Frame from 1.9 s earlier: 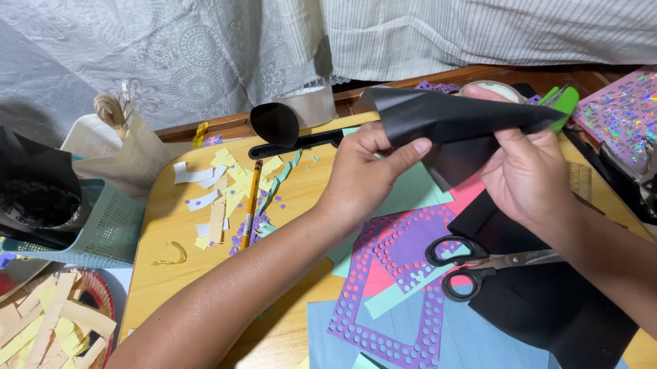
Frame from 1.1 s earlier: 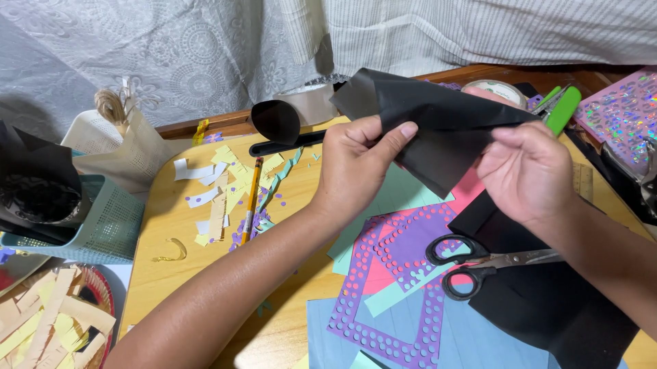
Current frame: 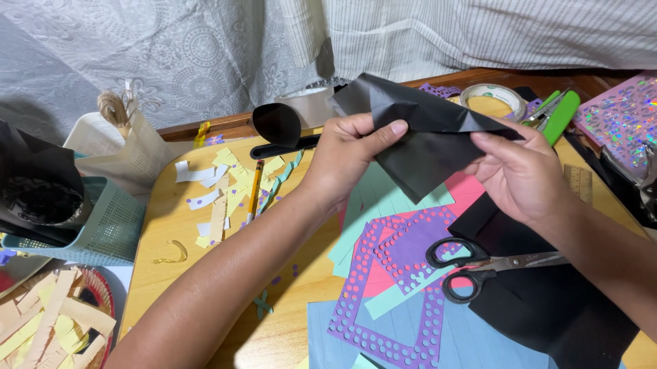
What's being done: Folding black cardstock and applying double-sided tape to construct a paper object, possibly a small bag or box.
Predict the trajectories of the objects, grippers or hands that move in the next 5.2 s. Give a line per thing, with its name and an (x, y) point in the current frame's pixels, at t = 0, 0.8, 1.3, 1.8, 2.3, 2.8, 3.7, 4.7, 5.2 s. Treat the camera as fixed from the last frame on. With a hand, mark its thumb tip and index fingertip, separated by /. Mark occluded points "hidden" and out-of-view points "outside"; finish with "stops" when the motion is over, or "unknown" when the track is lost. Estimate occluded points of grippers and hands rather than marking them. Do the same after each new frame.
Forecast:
small black cardstock sheet: (423, 131) (416, 148) (418, 162) (421, 103) (426, 129) (395, 136) (428, 138) (394, 130) (379, 126)
left hand: (405, 125)/(411, 128) (410, 138)/(402, 155) (406, 140)/(382, 156) (371, 82)/(368, 118) (425, 178)/(426, 172) (360, 153)/(400, 154) (401, 167)/(411, 171) (345, 138)/(386, 122) (355, 130)/(378, 117)
right hand: (477, 138)/(470, 120) (457, 160)/(435, 132) (458, 191)/(427, 179) (468, 147)/(443, 135) (491, 146)/(462, 109) (465, 159)/(431, 130) (469, 148)/(463, 110) (480, 141)/(451, 115) (473, 134)/(450, 127)

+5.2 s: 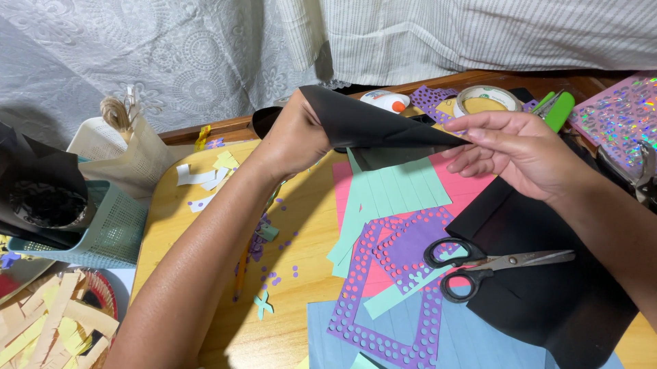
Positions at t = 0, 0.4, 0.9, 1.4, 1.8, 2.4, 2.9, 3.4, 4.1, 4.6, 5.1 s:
small black cardstock sheet: (378, 128) (375, 129) (376, 126) (375, 126) (374, 126) (396, 157) (410, 175) (413, 146) (432, 148) (444, 156) (459, 192)
left hand: (354, 132)/(377, 120) (357, 129)/(379, 118) (357, 126)/(382, 116) (361, 121)/(385, 114) (362, 119)/(388, 112) (385, 152)/(394, 154) (377, 170)/(380, 173) (395, 154)/(399, 150) (404, 148)/(410, 142) (413, 181)/(419, 169) (433, 214)/(443, 196)
right hand: (471, 135)/(449, 128) (467, 145)/(449, 132) (471, 147)/(457, 138) (470, 142)/(462, 145) (470, 143)/(461, 144) (476, 160)/(440, 163) (442, 179)/(433, 214) (444, 164)/(448, 177) (521, 87)/(478, 94) (499, 103)/(484, 107) (467, 211)/(459, 182)

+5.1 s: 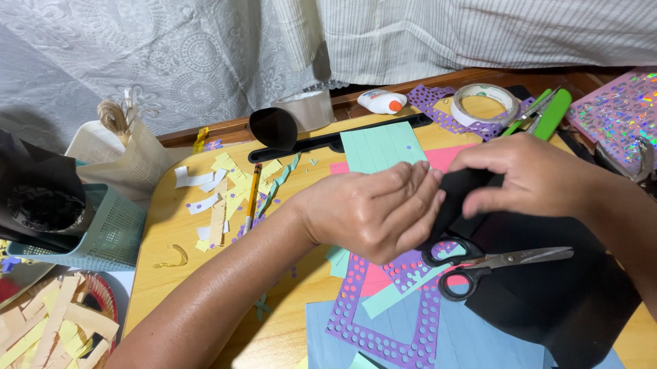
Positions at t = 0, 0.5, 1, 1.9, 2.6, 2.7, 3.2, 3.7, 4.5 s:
small black cardstock sheet: (457, 193) (470, 197) (417, 153) (392, 126) (389, 132) (393, 137) (413, 146) (414, 199) (402, 208)
left hand: (430, 215)/(440, 197) (432, 215)/(449, 187) (446, 166)/(422, 163) (379, 114)/(381, 114) (385, 118)/(387, 115) (389, 125)/(392, 118) (376, 97)/(383, 121) (296, 57)/(301, 72) (323, 84)/(325, 84)
right hand: (465, 211)/(457, 182) (451, 222)/(465, 209) (444, 172)/(460, 154) (463, 144)/(459, 116) (467, 142)/(454, 121) (458, 144)/(447, 125) (464, 154)/(458, 129) (475, 189)/(448, 155) (465, 189)/(448, 155)

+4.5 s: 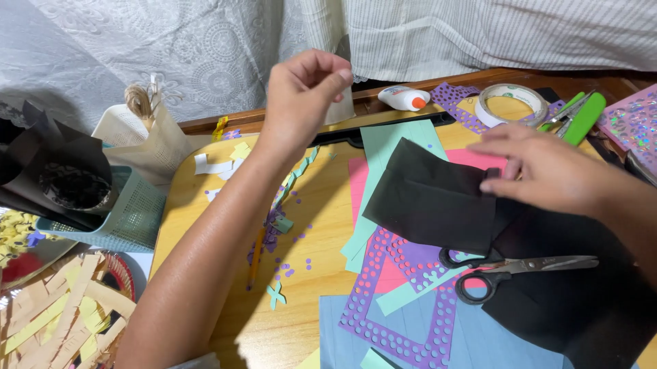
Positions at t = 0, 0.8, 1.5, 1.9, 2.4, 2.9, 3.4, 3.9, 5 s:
white double-sided tape roll: (511, 108) (499, 76) (455, 107) (460, 123) (455, 124) (452, 133) (473, 149) (486, 141) (487, 132)
left hand: (349, 73)/(351, 74) (405, 116)/(403, 122) (415, 117)/(421, 105) (436, 139)/(435, 114) (413, 133)/(424, 105) (411, 134)/(419, 121) (438, 154)/(437, 145) (445, 164)/(446, 132) (464, 271)/(476, 271)
right hand: (485, 188)/(469, 153) (511, 85)/(506, 85) (509, 126)/(483, 127) (489, 138)/(472, 105) (501, 147)/(483, 105) (497, 130)/(492, 117) (515, 162)/(517, 97) (523, 158)/(523, 80) (493, 130)/(509, 90)

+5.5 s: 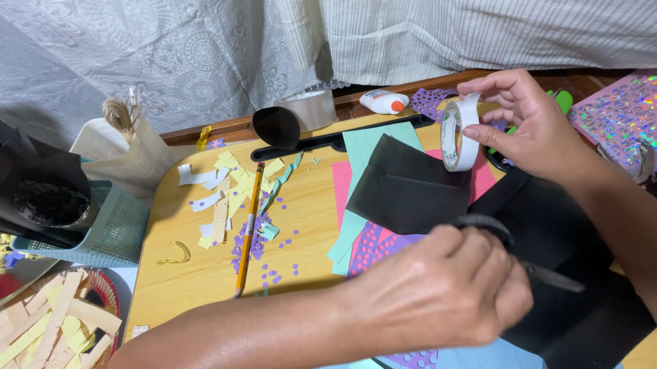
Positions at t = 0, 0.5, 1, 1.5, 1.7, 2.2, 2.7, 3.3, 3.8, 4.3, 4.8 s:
white double-sided tape roll: (460, 135) (458, 137) (456, 137) (451, 147) (451, 147) (450, 149) (455, 141) (456, 122) (462, 111) (457, 122) (457, 122)
black-handled scissors: (518, 264) (429, 190) (376, 143) (386, 144) (390, 145) (395, 146) (348, 144) (312, 173) (314, 178) (306, 184) (306, 184)
small white piece of tape: hidden hidden hidden hidden hidden hidden (471, 97) hidden hidden (469, 78) (451, 172)
left hand: (509, 266)/(503, 271) (390, 184)/(417, 167) (343, 173)/(366, 134) (351, 169)/(379, 122) (355, 167)/(384, 124) (352, 165)/(386, 137) (315, 161)/(322, 155) (278, 183)/(283, 178) (288, 208)/(290, 189) (371, 160)/(371, 157) (403, 212)/(416, 203)
right hand: (468, 133)/(477, 93) (469, 149)/(475, 97) (470, 144)/(479, 97) (467, 159)/(477, 106) (466, 160)/(473, 110) (465, 167)/(465, 112) (462, 153)/(463, 93) (463, 106)/(507, 27) (468, 77)/(504, 44) (483, 89)/(490, 68) (461, 158)/(447, 162)

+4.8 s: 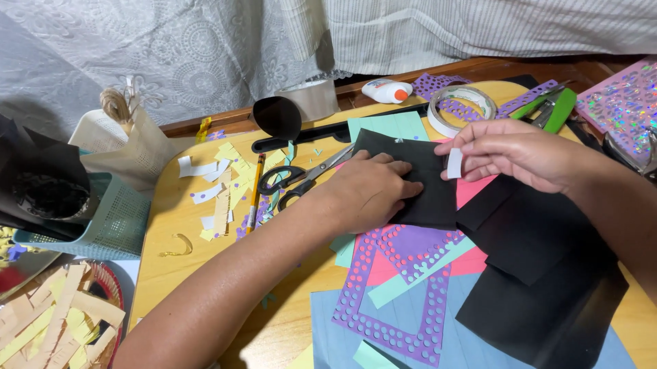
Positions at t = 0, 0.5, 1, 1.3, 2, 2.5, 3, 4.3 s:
small white piece of tape: (455, 163) (454, 178) (448, 186) stops
left hand: (406, 204)/(419, 195) (426, 218)/(411, 197) (425, 218)/(411, 195) (425, 219)/(413, 196) (425, 218)/(410, 198) (425, 220)/(412, 198) (426, 219)/(412, 198) (428, 217)/(450, 195)
right hand: (465, 148)/(451, 153) (459, 166)/(452, 169) (453, 175)/(448, 174) (453, 174)/(450, 175) (451, 175)/(451, 177) (445, 182)/(452, 184) (446, 183)/(453, 185) (439, 176)/(462, 174)

